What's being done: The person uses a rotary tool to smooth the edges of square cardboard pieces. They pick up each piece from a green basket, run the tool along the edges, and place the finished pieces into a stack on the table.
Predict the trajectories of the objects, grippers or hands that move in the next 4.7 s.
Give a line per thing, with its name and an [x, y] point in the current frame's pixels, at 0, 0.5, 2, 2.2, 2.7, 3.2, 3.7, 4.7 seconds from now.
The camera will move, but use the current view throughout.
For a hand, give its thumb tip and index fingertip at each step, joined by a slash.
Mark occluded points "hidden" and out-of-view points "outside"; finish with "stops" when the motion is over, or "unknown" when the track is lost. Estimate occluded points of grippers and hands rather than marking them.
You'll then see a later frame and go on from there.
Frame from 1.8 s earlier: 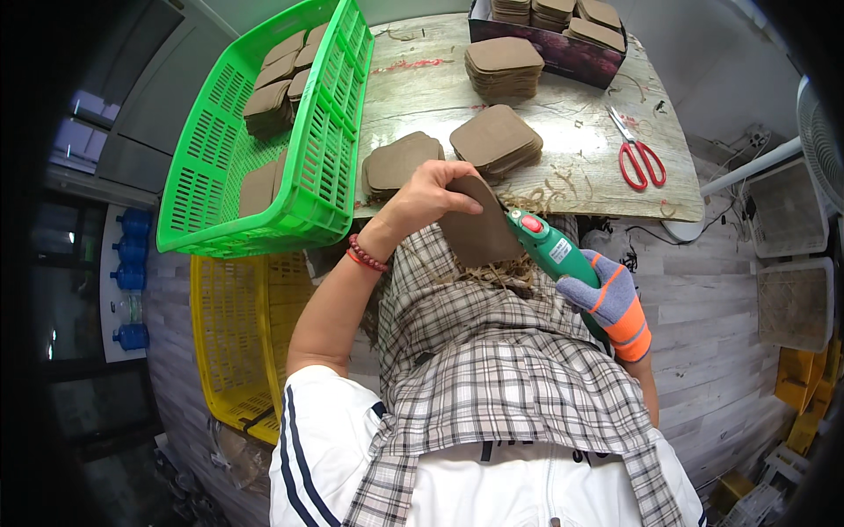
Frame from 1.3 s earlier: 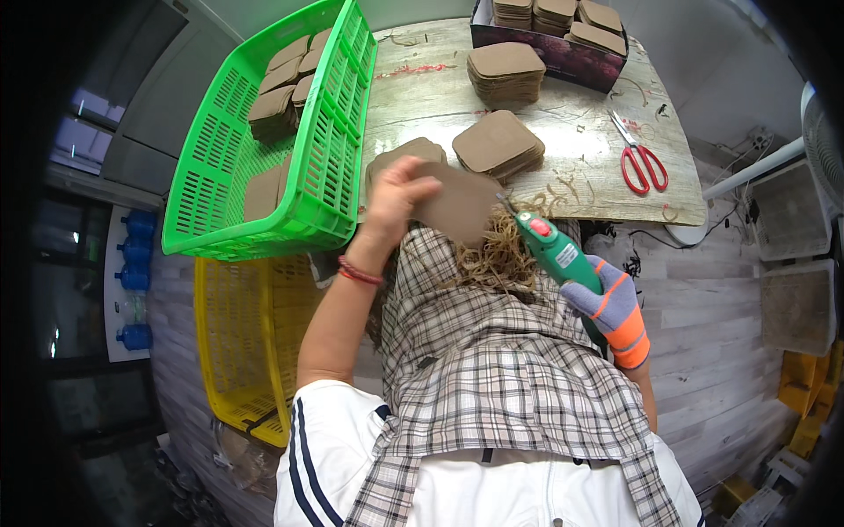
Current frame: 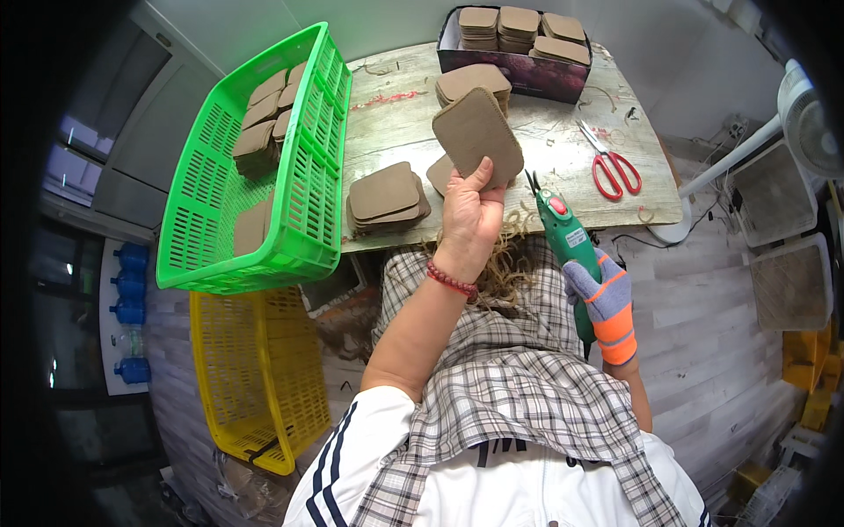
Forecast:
green electric cutting tool: [570, 241] [583, 235] [542, 263] [536, 267] [528, 277] [525, 275] [545, 263] [571, 242]
brown square cardboard piece: [477, 137] [514, 170] [435, 234] [433, 237] [429, 242] [457, 278] [380, 192] [378, 191]
brown square cardboard piece: [442, 173] [442, 173] [442, 173] [442, 173] [442, 173] [442, 173] [442, 173] [486, 139]
left hand: [484, 160]/[472, 142] [518, 194]/[510, 170] [420, 231]/[420, 209] [419, 232]/[419, 210] [428, 225]/[428, 208] [464, 265]/[474, 243] [366, 187]/[351, 163] [483, 161]/[472, 144]
right hand: [566, 267]/[569, 259] [581, 262]/[581, 255] [545, 292]/[546, 276] [541, 296]/[542, 278] [535, 308]/[538, 285] [530, 307]/[533, 283] [547, 291]/[552, 273] [567, 270]/[570, 260]

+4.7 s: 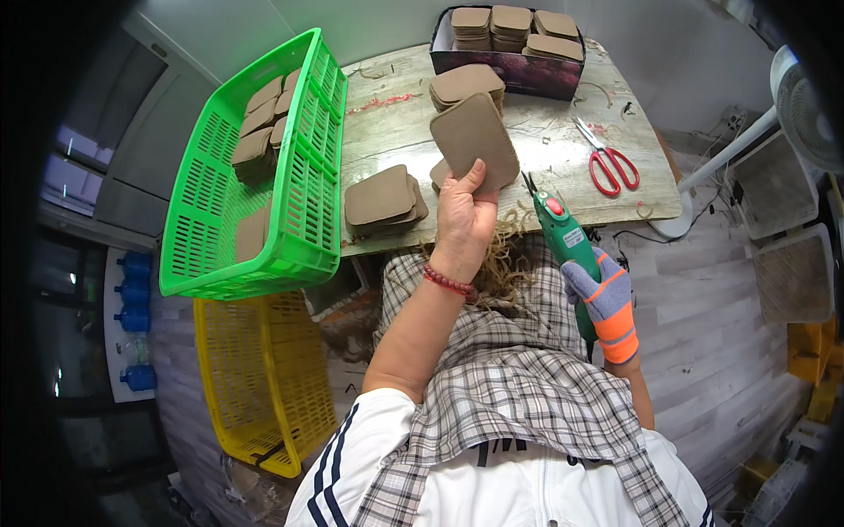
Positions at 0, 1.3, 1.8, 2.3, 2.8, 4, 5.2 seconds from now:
green electric cutting tool: [568, 240] [549, 259] [542, 261] [527, 273] [523, 274] [566, 248] [578, 240]
brown square cardboard piece: [475, 141] [466, 222] [448, 237] [437, 237] [461, 276] [378, 194] [378, 194]
brown square cardboard piece: [440, 174] [440, 174] [440, 174] [440, 174] [440, 174] [467, 152] [499, 205]
left hand: [478, 161]/[466, 145] [448, 231]/[459, 206] [433, 234]/[435, 213] [428, 222]/[429, 206] [466, 267]/[480, 238] [462, 167]/[450, 161] [489, 219]/[487, 196]
right hand: [564, 268]/[568, 258] [549, 290]/[558, 268] [545, 291]/[548, 274] [533, 305]/[536, 283] [526, 306]/[531, 282] [561, 272]/[567, 261] [578, 267]/[582, 258]

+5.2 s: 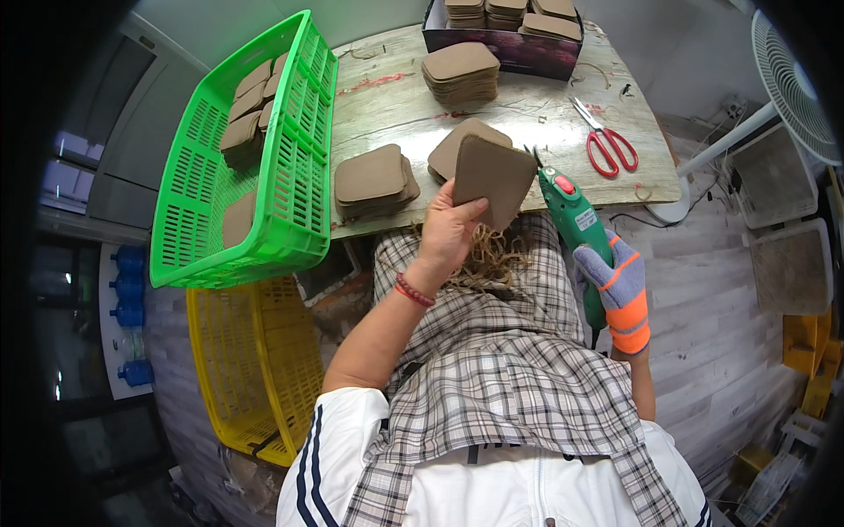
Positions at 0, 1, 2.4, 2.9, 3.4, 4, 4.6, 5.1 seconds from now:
green electric cutting tool: [576, 220] [548, 237] [525, 251] [553, 239] [562, 229] [569, 220] [582, 215] [554, 240]
brown square cardboard piece: [493, 182] [460, 217] [457, 247] [362, 171] stops
brown square cardboard piece: [454, 149] [454, 149] [454, 149] [454, 149] [474, 130] [482, 125] [509, 183] [456, 190]
left hand: [484, 198]/[482, 175] [445, 222]/[453, 201] [457, 232]/[465, 195] [432, 159]/[414, 129] [468, 149]/[453, 147] [485, 145]/[477, 132] [507, 200]/[502, 178] [440, 202]/[450, 175]
right hand: [577, 248]/[580, 239] [549, 268]/[554, 251] [531, 283]/[534, 260] [552, 266]/[560, 248] [563, 254]/[568, 245] [563, 247]/[567, 238] [578, 239]/[580, 232] [554, 269]/[559, 250]

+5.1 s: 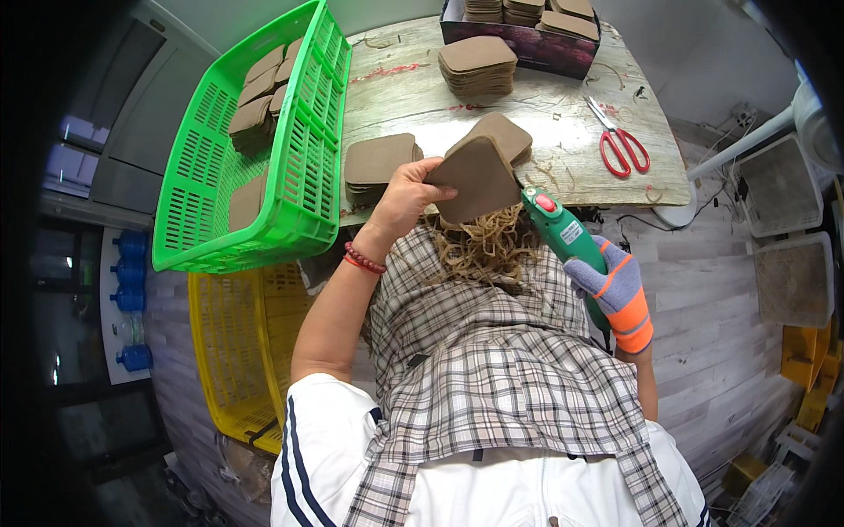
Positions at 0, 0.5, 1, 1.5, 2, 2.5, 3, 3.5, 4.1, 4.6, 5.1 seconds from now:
green electric cutting tool: [567, 236] [559, 235] [544, 247] [540, 247] [554, 237] [570, 232] [571, 228] [586, 219] [591, 217] [605, 210] [575, 229]
brown square cardboard piece: [473, 180] [477, 213] [443, 197] [472, 234] [374, 154] stops
brown square cardboard piece: [502, 133] [502, 133] [502, 133] [502, 133] [502, 133] [502, 133] [508, 139] [509, 116] [525, 126] [536, 167] [480, 160]
left hand: [454, 193]/[465, 166] [456, 219]/[471, 195] [433, 180]/[431, 167] [473, 218]/[478, 204] [357, 151]/[349, 135] [490, 160]/[462, 144] [491, 158]/[465, 137] [499, 133]/[490, 122] [520, 145]/[512, 130] [527, 185]/[521, 164] [458, 171]/[465, 148]
right hand: [566, 265]/[570, 247] [560, 264]/[564, 248] [549, 277]/[551, 256] [544, 278]/[546, 257] [556, 268]/[559, 249] [571, 256]/[575, 247] [569, 250]/[574, 240] [580, 244]/[584, 234] [584, 244]/[589, 234] [602, 238]/[599, 234] [572, 258]/[577, 242]

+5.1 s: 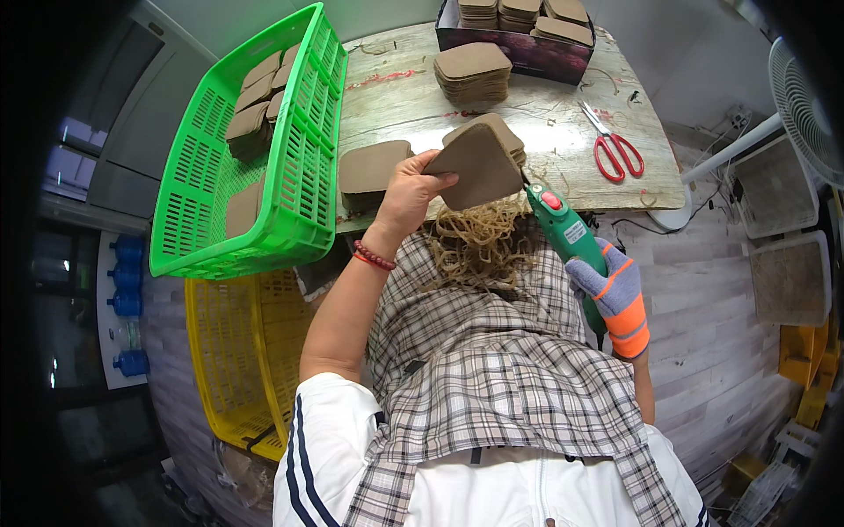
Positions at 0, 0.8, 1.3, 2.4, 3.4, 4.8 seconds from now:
green electric cutting tool: [570, 235] [558, 238] [537, 249] [560, 236] [573, 222] [557, 237]
brown square cardboard piece: [475, 167] [462, 204] [452, 209] [367, 162] stops
brown square cardboard piece: [494, 128] [494, 128] [494, 128] [494, 128] [495, 121] [467, 179]
left hand: [453, 178]/[460, 155] [449, 194]/[449, 179] [449, 195]/[451, 180] [436, 139]/[428, 112] [491, 143]/[485, 129] [450, 187]/[460, 169]
right hand: [567, 263]/[571, 247] [559, 268]/[561, 251] [541, 280]/[545, 259] [559, 262]/[564, 248] [569, 248]/[572, 241] [559, 267]/[564, 251]

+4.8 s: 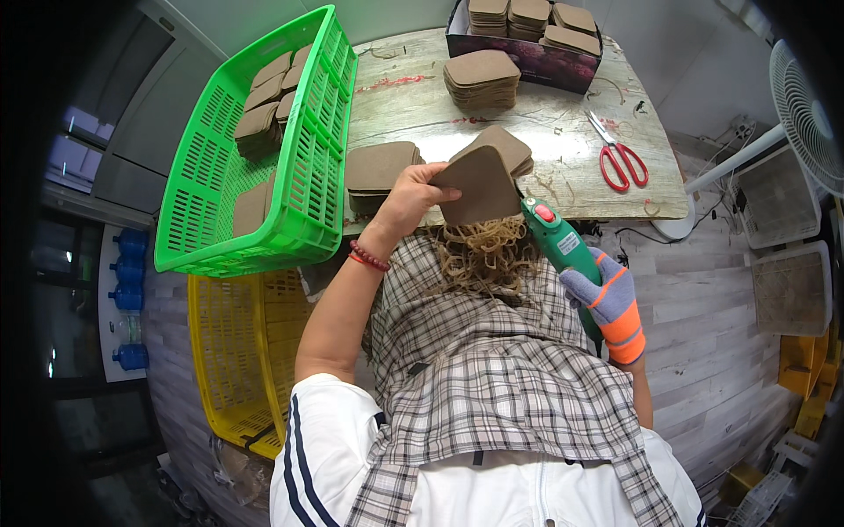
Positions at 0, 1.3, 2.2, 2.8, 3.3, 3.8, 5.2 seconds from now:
green electric cutting tool: [562, 245] [543, 258] [546, 254] [571, 244] [580, 233] [582, 232] [563, 244]
brown square cardboard piece: [476, 186] [453, 212] [393, 172] [381, 163] stops
brown square cardboard piece: [506, 145] [506, 145] [506, 145] [506, 145] [505, 135] [513, 146] [488, 228]
left hand: [458, 193]/[468, 175] [446, 201]/[449, 185] [375, 160]/[374, 134] [494, 170]/[463, 146] [497, 154]/[488, 142] [512, 167]/[504, 150] [469, 231]/[483, 210]
right hand: [563, 274]/[568, 259] [545, 289]/[549, 270] [550, 284]/[553, 267] [570, 268]/[574, 255] [576, 260]/[580, 252] [576, 258]/[580, 254] [565, 272]/[567, 261]

